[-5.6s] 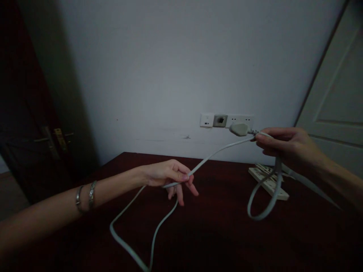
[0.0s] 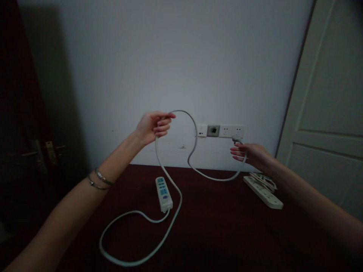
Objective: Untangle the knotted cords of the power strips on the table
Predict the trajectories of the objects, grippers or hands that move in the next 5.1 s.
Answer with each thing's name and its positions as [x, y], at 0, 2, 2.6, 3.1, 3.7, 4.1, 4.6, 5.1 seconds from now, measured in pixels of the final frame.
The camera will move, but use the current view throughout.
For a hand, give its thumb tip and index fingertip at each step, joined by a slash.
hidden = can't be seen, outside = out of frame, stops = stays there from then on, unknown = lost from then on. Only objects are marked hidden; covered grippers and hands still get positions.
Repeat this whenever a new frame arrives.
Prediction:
left hand: [170, 115]/[174, 118] [170, 202]/[172, 204] [198, 176]/[193, 181] [203, 157]/[199, 154] [190, 155]/[189, 157] [187, 156]/[186, 161] [196, 145]/[196, 145] [188, 141]/[185, 151]
right hand: [236, 148]/[234, 147] [235, 134]/[234, 132] [199, 167]/[198, 176] [201, 148]/[206, 161] [212, 139]/[211, 145] [205, 148]/[203, 156] [195, 155]/[203, 160] [210, 146]/[209, 148]

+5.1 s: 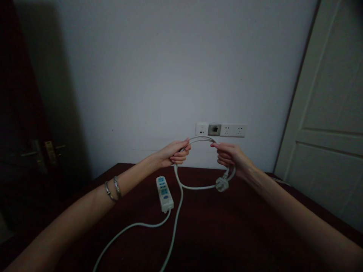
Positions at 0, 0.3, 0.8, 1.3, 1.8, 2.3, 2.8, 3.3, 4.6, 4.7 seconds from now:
left hand: [189, 140]/[187, 151] [188, 138]/[184, 148] [190, 140]/[188, 150] [187, 140]/[192, 149] [186, 151]/[189, 160] [192, 216]/[191, 208] [162, 259]/[176, 244] [206, 172]/[205, 168] [193, 155]/[189, 132] [192, 155]/[192, 137]
right hand: [213, 146]/[211, 148] [205, 157]/[208, 163] [217, 149]/[212, 156] [217, 146]/[220, 157] [224, 147]/[230, 154] [238, 133]/[247, 136] [235, 139]/[242, 142] [200, 159]/[202, 165] [206, 153]/[211, 157] [206, 152]/[208, 156]

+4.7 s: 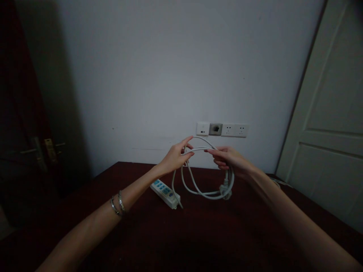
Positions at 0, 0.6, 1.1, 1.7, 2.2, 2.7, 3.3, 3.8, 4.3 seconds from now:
white power strip with blue sockets and cord: [166, 193] [166, 193] [168, 195] [164, 190] [160, 190] [169, 186] [167, 189] [169, 192] [164, 182]
left hand: [193, 154]/[193, 136] [195, 155]/[194, 145] [194, 165]/[193, 170] [178, 151]/[185, 156] [177, 154]/[180, 159] [179, 148]/[177, 157] [187, 156]/[184, 161] [177, 167]/[178, 171] [184, 121]/[178, 126]
right hand: [207, 151]/[209, 156] [204, 150]/[206, 157] [216, 149]/[224, 152] [211, 160]/[215, 170] [220, 152]/[218, 158] [220, 151]/[220, 160] [219, 152]/[220, 159] [209, 134]/[210, 142] [211, 148]/[208, 154]

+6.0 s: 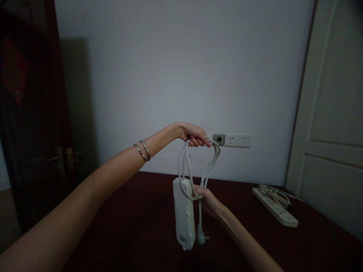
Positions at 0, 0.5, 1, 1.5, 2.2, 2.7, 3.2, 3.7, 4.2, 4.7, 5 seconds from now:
white power strip with blue sockets and cord: [184, 214] [189, 213] [181, 215] [177, 214] [177, 220] [198, 211] [202, 211] [206, 210] [204, 215] [200, 211] [183, 198]
left hand: [214, 148]/[207, 148] [206, 146]/[199, 144] [204, 146]/[202, 146] [205, 148]/[201, 151] [171, 135]/[188, 141] [167, 152]/[178, 161] [188, 170]/[174, 152] [190, 167]/[178, 146] [186, 157]/[186, 153] [185, 156]/[191, 152] [184, 145]/[188, 145]
right hand: [194, 197]/[186, 193] [190, 192]/[183, 186] [184, 190]/[180, 182] [184, 182]/[180, 178] [187, 177]/[184, 180] [197, 172]/[199, 181] [198, 173]/[197, 178] [199, 172]/[199, 180] [197, 175]/[192, 179] [199, 175]/[197, 174] [208, 164]/[207, 162]

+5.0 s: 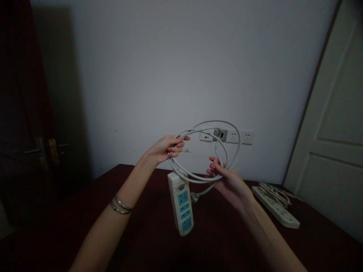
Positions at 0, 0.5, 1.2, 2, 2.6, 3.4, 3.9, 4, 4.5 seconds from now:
white power strip with blue sockets and cord: [181, 202] [165, 196] [152, 203] [156, 202] [154, 195] [165, 207] [166, 201] [159, 191] [153, 222]
left hand: [184, 140]/[189, 140] [178, 132]/[170, 141] [178, 134]/[177, 143] [181, 138]/[176, 147] [184, 138]/[175, 144] [184, 134]/[175, 146] [172, 148]/[169, 153] [167, 145]/[166, 151] [177, 146]/[171, 154]
right hand: [212, 163]/[211, 160] [226, 144]/[228, 154] [236, 122]/[231, 146] [236, 118]/[211, 140] [222, 138]/[203, 147] [213, 108]/[217, 114] [220, 123]/[224, 130] [219, 131]/[228, 138] [220, 108]/[230, 118]

